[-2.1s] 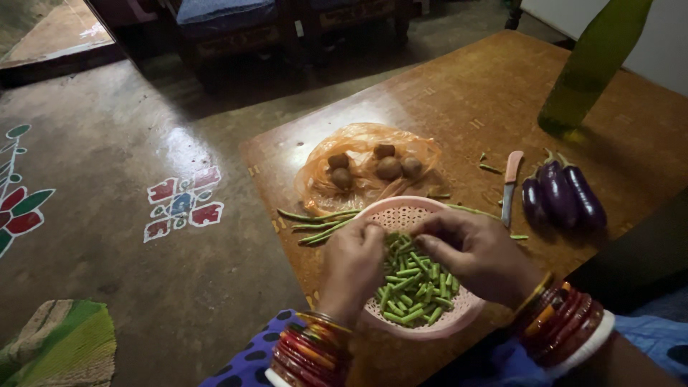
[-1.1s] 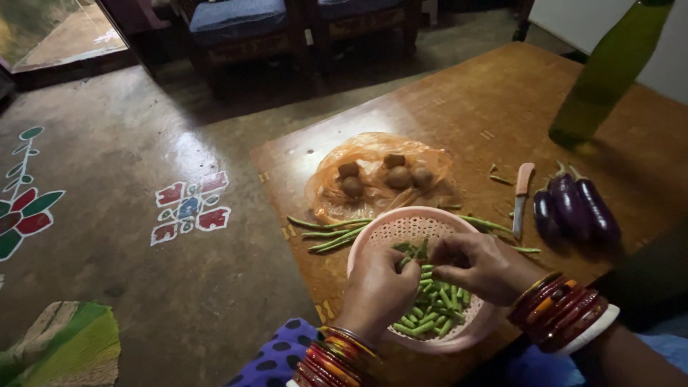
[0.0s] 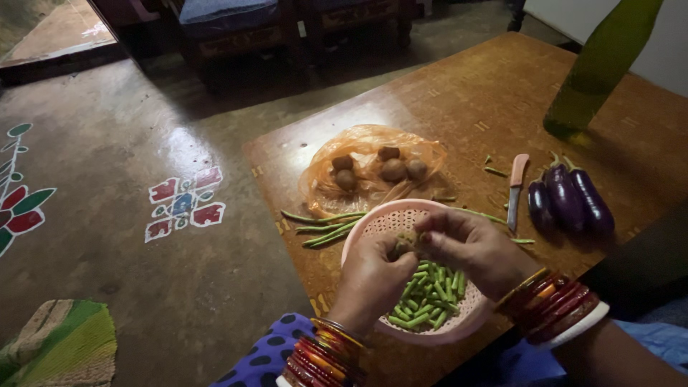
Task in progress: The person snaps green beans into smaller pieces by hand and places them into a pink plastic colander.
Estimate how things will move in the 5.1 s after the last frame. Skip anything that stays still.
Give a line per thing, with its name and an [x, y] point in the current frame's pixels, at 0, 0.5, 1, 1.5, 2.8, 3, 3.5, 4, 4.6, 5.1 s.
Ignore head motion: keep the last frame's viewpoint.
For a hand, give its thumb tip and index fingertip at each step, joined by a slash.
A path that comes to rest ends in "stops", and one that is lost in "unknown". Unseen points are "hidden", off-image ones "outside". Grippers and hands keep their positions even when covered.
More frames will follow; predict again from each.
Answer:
green bean: [411, 242] [407, 249] [416, 243] [407, 258] [416, 248] [409, 242] [412, 246] [413, 245] [414, 250] [406, 248]
left hand: [415, 255]/[417, 256] [420, 261]/[417, 272] [416, 253]/[426, 252] [404, 264]/[395, 219] [408, 266]/[414, 269] [399, 255]/[411, 267] [410, 256]/[419, 233] [403, 257]/[415, 272] [412, 258]/[420, 236] [388, 247]/[401, 256]
right hand: [433, 239]/[421, 235] [428, 262]/[410, 250] [451, 218]/[445, 218] [443, 215]/[440, 192] [435, 237]/[419, 238] [434, 243]/[421, 241] [432, 249]/[409, 238] [436, 244]/[422, 242] [428, 254]/[410, 248] [420, 251]/[411, 243]

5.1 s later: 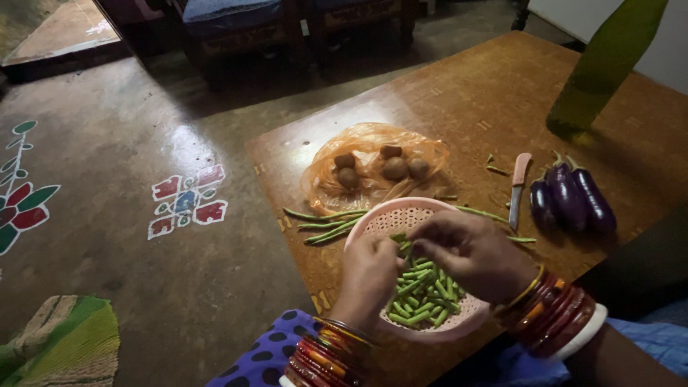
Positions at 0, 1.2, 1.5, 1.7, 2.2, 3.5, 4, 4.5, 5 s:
green bean: [405, 246] [412, 246] [417, 251] [416, 254] [405, 244] [414, 253] [414, 257] [410, 255] [407, 238]
left hand: [387, 245]/[400, 254] [398, 252]/[417, 247] [411, 263]/[427, 274] [412, 265]/[425, 275] [389, 253]/[401, 238] [406, 263]/[420, 263] [412, 270]/[414, 284] [413, 262]/[415, 269] [406, 243]/[413, 249]
right hand: [419, 248]/[410, 241] [428, 249]/[408, 236] [432, 244]/[418, 244] [429, 248]/[419, 249] [426, 248]/[414, 241] [435, 254]/[422, 251] [428, 257]/[417, 247] [419, 269]/[412, 259] [418, 244]/[421, 239]

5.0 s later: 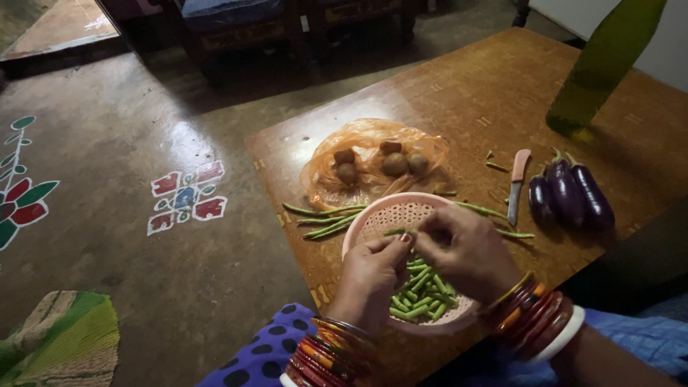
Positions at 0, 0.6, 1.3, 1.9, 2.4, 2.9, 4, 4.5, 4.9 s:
green bean: [409, 233] [412, 249] [409, 247] [411, 242] hidden hidden hidden hidden hidden
long green bean: [342, 221] [342, 221] [342, 221] [342, 221] [363, 207] [383, 194] [401, 154] [364, 207] [389, 227]
left hand: [407, 239]/[414, 244] [413, 251]/[417, 262] [404, 255]/[407, 265] [396, 246]/[400, 257] [373, 192]/[381, 194] [351, 215]/[346, 210] [324, 184]/[328, 187] [354, 211]/[319, 159] [382, 236]/[399, 230]
right hand: [420, 239]/[422, 235] [425, 250]/[411, 244] [420, 257]/[413, 248] [430, 248]/[409, 227] [431, 176]/[425, 171] [442, 170]/[441, 167] [476, 176]/[482, 176] [449, 212]/[431, 208] [437, 230]/[425, 224]

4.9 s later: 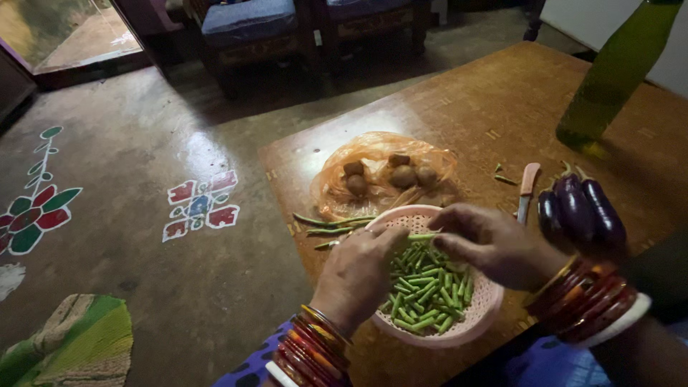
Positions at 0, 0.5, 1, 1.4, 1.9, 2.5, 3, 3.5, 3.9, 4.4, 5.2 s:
long green bean: [392, 239] [387, 258] [407, 256] [411, 259] [414, 253] [417, 250] [416, 242] [418, 243] [420, 244] [422, 251] [412, 249]
left hand: [386, 247]/[403, 241] [422, 257]/[417, 242] [414, 257]/[418, 268] [414, 260]/[423, 272] [417, 261]/[420, 276] [417, 248]/[426, 260] [405, 225]/[417, 232] [416, 247]/[415, 220] [413, 254]/[426, 267] [416, 255]/[416, 225] [390, 242]/[402, 249]
right hand: [441, 242]/[429, 236] [441, 244]/[427, 245] [434, 258]/[424, 249] [439, 258]/[421, 246] [435, 258]/[421, 250] [425, 251]/[427, 243] [436, 250]/[431, 248] [443, 242]/[425, 233] [438, 242]/[422, 237] [442, 252]/[422, 241] [436, 247]/[427, 241]

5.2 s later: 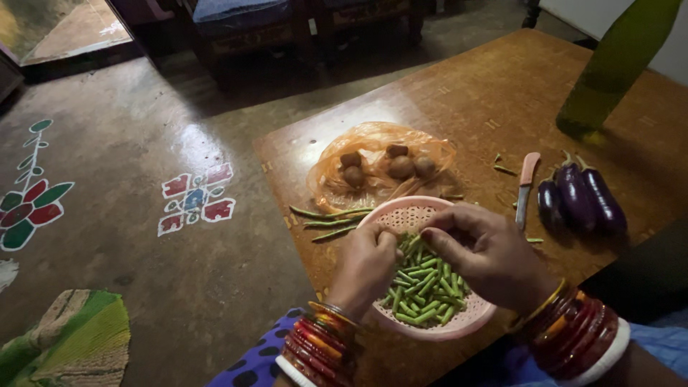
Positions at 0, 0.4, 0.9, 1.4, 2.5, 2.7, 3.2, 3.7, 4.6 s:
left hand: [386, 235]/[398, 242] [416, 256]/[429, 245] [392, 240]/[401, 235] [409, 254]/[420, 265] [416, 246]/[410, 216] [413, 254]/[421, 267] [389, 230]/[387, 246] [415, 255]/[427, 259] [412, 243]/[411, 238]
right hand: [432, 240]/[423, 233] [433, 243]/[418, 245] [435, 233]/[427, 225] [432, 244]/[418, 247] [427, 252]/[409, 248] [435, 245]/[420, 243] [428, 251]/[424, 245] [438, 237]/[424, 238] [437, 244]/[417, 225]

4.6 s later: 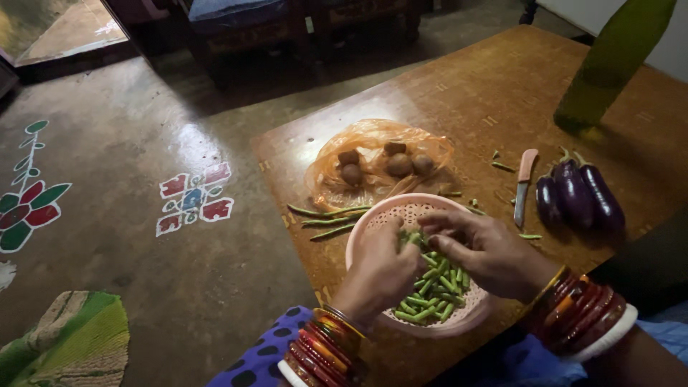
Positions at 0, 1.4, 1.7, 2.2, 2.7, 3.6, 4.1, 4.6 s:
long green bean: [413, 240] [418, 249] [414, 244] [415, 250] [414, 243] [415, 245] [413, 239] [422, 253]
left hand: [411, 241]/[410, 237] [413, 256]/[431, 266] [409, 249]/[415, 269] [420, 251]/[438, 247] [405, 247]/[414, 272] [411, 249]/[421, 272] [393, 238]/[410, 241] [419, 262]/[426, 277]
right hand: [436, 242]/[416, 223] [439, 246]/[423, 244] [434, 245]/[422, 235] [433, 259]/[405, 240] [430, 250]/[422, 240] stops

